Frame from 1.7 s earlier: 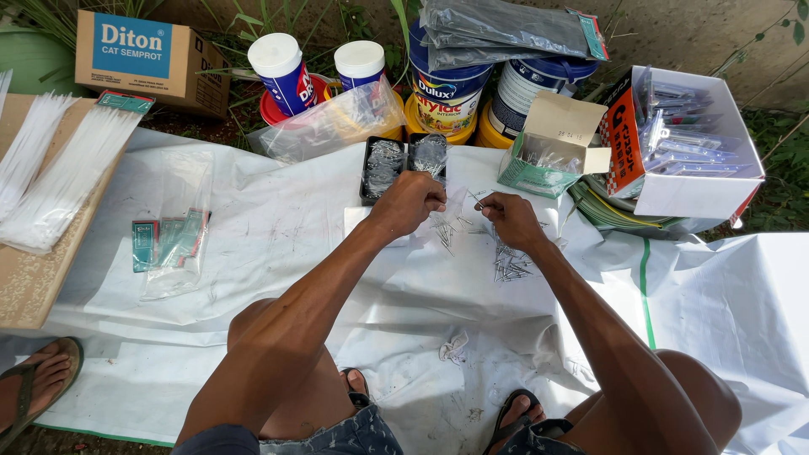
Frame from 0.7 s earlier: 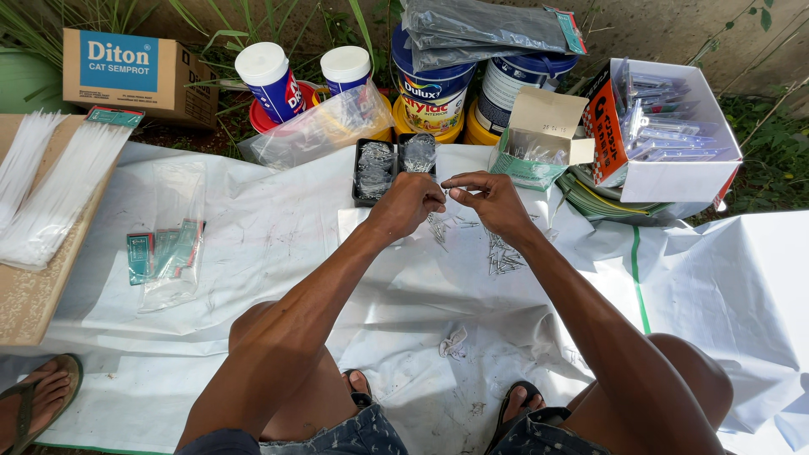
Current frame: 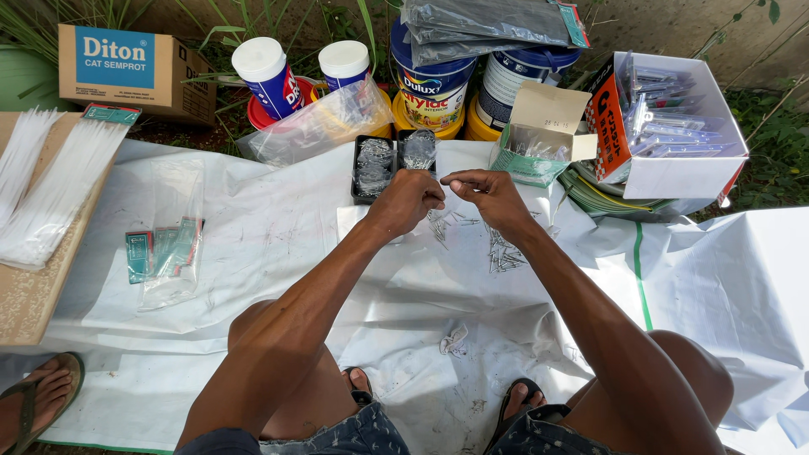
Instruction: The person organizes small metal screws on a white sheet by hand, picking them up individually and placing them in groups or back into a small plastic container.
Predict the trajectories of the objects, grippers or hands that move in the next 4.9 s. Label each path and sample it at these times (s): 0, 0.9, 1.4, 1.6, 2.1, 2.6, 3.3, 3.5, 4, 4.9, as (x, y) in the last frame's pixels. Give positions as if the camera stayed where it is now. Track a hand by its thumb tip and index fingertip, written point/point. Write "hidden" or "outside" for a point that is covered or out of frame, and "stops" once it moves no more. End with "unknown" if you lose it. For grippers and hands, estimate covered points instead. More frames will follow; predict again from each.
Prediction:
small metal screw: hidden hidden hidden hidden hidden hidden hidden hidden (466, 170) (445, 169)
right hand: (446, 182)/(443, 176) (476, 226)/(473, 224) (451, 179)/(451, 173) (448, 183)/(448, 177) (462, 172)/(460, 168) (458, 217)/(454, 214) (448, 222)/(446, 219) (449, 220)/(447, 216) (472, 158)/(466, 154) (449, 166)/(445, 158)

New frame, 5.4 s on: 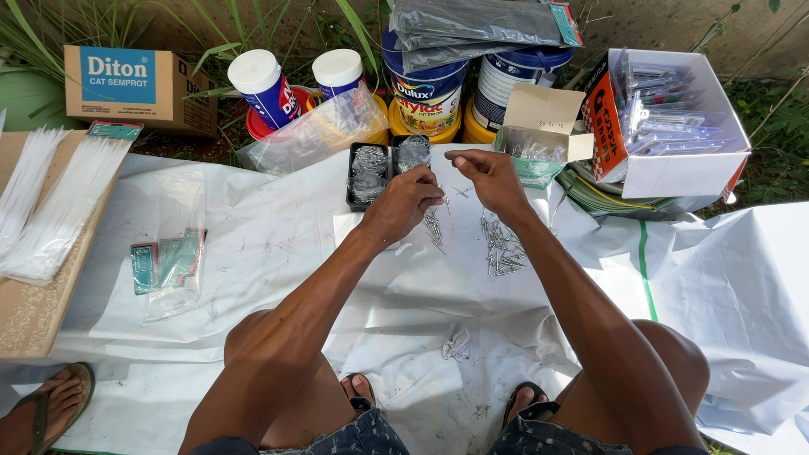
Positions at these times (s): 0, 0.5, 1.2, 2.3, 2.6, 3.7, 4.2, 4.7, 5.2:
small metal screw: hidden hidden hidden hidden hidden hidden (452, 169) (438, 176) (435, 178)
right hand: (454, 159)/(446, 151) (444, 206)/(442, 201) (454, 204)/(455, 202) (445, 170)/(443, 161) (453, 218)/(449, 214) (446, 228)/(449, 225) (454, 168)/(452, 162) (436, 175)/(438, 163) (437, 180)/(434, 164)

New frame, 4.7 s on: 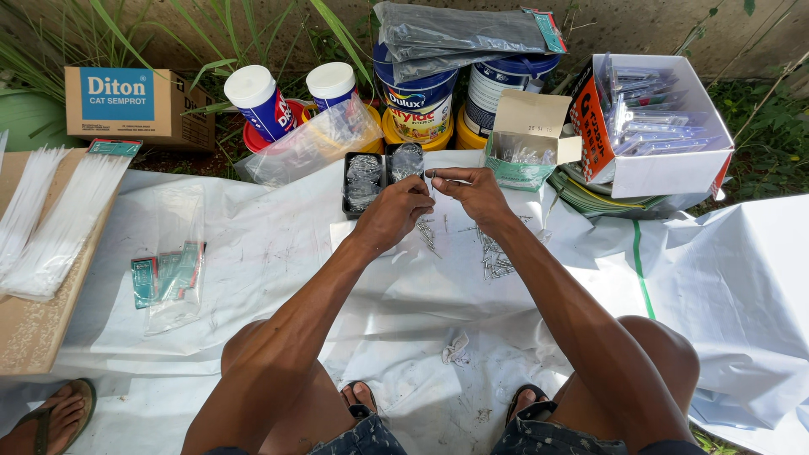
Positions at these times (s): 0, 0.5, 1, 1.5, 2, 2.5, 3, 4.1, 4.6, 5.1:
small metal screw: hidden hidden hidden hidden (435, 224) (430, 184) hidden hidden hidden hidden
small metal screw: hidden hidden hidden hidden (429, 259) (429, 259) (429, 259) (429, 259) (445, 173) (429, 183)
right hand: (428, 181)/(430, 169) (429, 186)/(426, 170) (445, 225)/(440, 220) (432, 234)/(433, 231) (437, 228)/(439, 221) (432, 176)/(433, 164) (436, 171)/(434, 169) (442, 253)/(447, 248) (446, 167)/(446, 165) (433, 183)/(431, 175)

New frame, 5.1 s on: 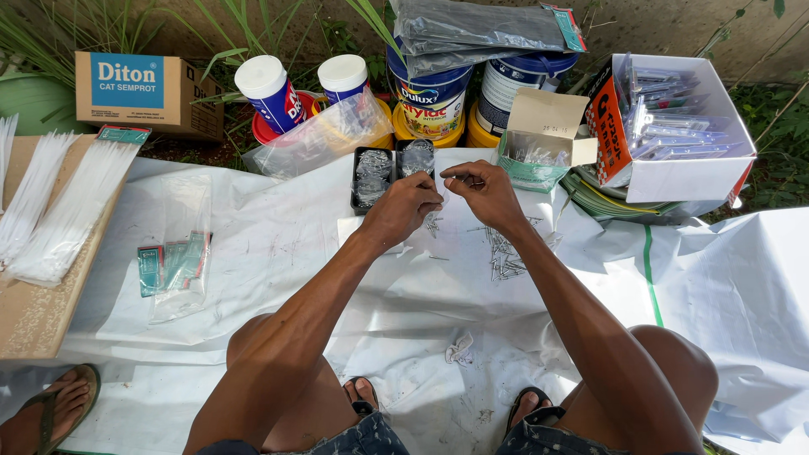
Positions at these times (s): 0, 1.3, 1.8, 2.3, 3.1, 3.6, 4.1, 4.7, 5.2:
small metal screw: hidden hidden hidden hidden (455, 224) (468, 176) (452, 201) hidden hidden
right hand: (446, 181)/(444, 173) (450, 227)/(453, 222) (456, 190)/(449, 187) (460, 178)/(452, 175) (456, 221)/(453, 218) (477, 182)/(471, 177) (459, 196)/(450, 194) (466, 195)/(459, 181) (460, 213)/(452, 205)

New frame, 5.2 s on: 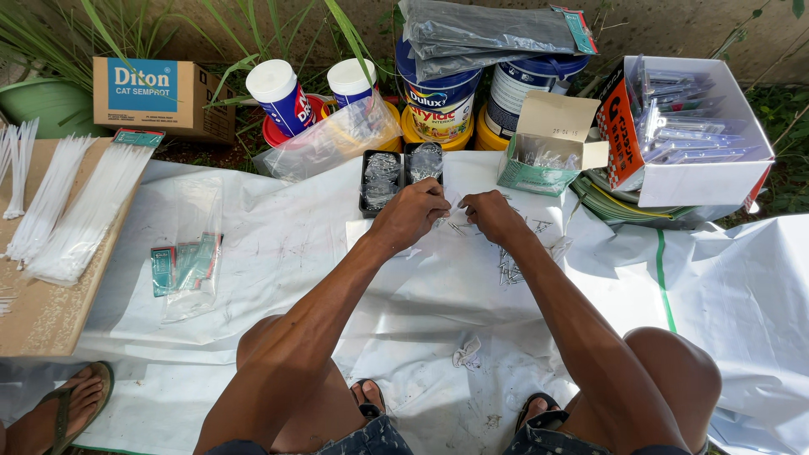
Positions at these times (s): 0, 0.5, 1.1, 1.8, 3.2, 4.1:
small metal screw: hidden (477, 186) (446, 184) hidden hidden hidden
right hand: (469, 218)/(460, 210) (479, 191)/(470, 181) (448, 183)/(448, 169) (469, 218)/(465, 213) (478, 211)/(477, 206) (468, 229)/(466, 224)

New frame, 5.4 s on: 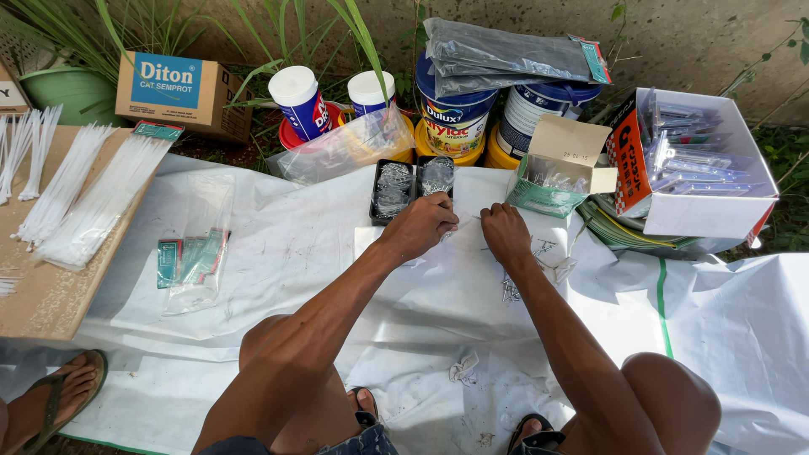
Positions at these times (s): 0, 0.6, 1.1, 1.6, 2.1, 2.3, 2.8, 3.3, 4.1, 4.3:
small metal screw: hidden (473, 228) (483, 195) (460, 207) hidden hidden hidden hidden hidden hidden
small metal screw: hidden hidden hidden hidden hidden (504, 221) (502, 205) (468, 218) hidden hidden
right hand: (488, 223)/(488, 218) (479, 228)/(479, 225) (485, 195)/(479, 192) (462, 208)/(458, 200) (514, 224)/(503, 208) (509, 227)/(507, 220) (502, 208)/(501, 204) (466, 214)/(467, 202) (507, 237)/(510, 233) (508, 235)/(510, 233)

